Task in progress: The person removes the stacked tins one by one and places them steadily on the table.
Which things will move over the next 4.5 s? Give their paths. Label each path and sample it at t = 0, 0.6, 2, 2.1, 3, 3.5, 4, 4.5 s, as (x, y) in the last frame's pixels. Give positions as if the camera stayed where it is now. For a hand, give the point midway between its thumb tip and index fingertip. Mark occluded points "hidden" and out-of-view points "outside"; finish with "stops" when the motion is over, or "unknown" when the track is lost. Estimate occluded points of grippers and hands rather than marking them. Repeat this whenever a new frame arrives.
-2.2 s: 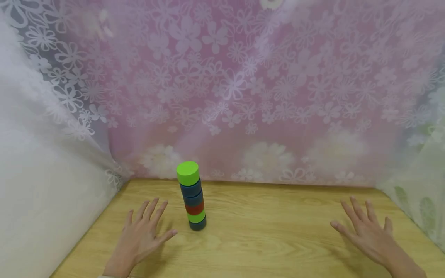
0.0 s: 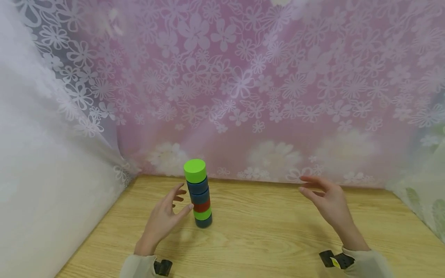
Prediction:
left hand: (194, 192) (195, 186) (202, 184) stops
right hand: (304, 182) (286, 178) (256, 174) (254, 175) (233, 172) (224, 169) (211, 169) (202, 170)

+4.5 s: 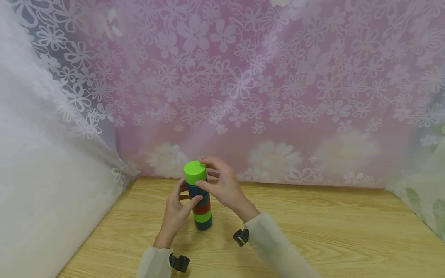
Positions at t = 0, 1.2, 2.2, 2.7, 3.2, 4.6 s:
green round tin: (195, 172) (199, 170) (212, 173) (220, 176) (228, 182) (244, 193)
right hand: (202, 172) (202, 175) (215, 178) (223, 181) (230, 186) (246, 197)

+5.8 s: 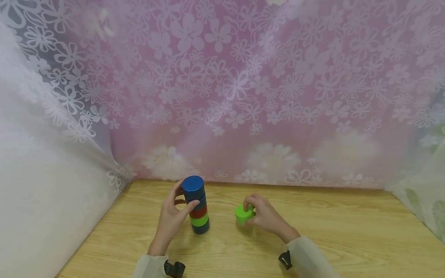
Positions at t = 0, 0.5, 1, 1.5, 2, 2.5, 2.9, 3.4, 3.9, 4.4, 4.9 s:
green round tin: (244, 213) (242, 220) (242, 221) stops
right hand: (249, 218) (252, 225) (252, 228) (247, 213) (240, 194) (230, 188) (223, 185) (212, 183) (202, 184) (198, 185) (196, 186)

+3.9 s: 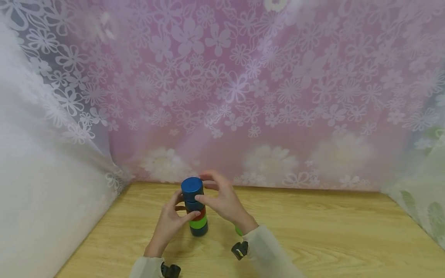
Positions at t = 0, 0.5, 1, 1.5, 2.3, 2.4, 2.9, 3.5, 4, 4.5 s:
blue round tin: (193, 188) (193, 188) (192, 188) (192, 188) (195, 186) (195, 186) (203, 185) (216, 185) (224, 188) (234, 191)
right hand: (201, 186) (197, 187) (195, 187) (195, 190) (197, 190) (198, 190) (206, 189) (218, 189) (226, 192) (236, 195)

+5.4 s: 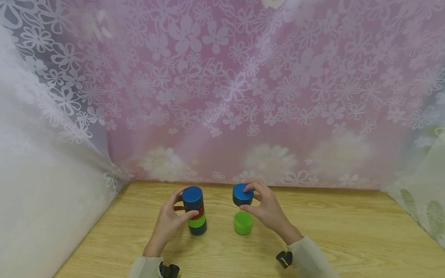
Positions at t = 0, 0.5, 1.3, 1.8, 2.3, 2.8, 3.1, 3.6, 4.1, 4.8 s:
blue round tin: (243, 195) (248, 197) (254, 205) (259, 211) (261, 213) (263, 220) (262, 223) stops
right hand: (246, 200) (251, 203) (259, 211) (264, 215) (268, 219) (269, 224) (268, 227) (268, 229) (261, 212) (244, 199)

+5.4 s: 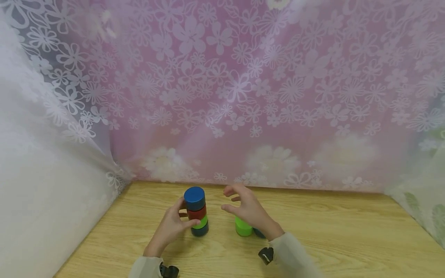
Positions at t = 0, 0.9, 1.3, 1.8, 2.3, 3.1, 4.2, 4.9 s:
blue round tin: (195, 198) (195, 198) (195, 198) (195, 198) (195, 197) (197, 196) (217, 195) (231, 197)
right hand: (226, 199) (202, 195) (197, 196) (195, 199) (197, 197) (200, 200) (219, 199) (234, 201)

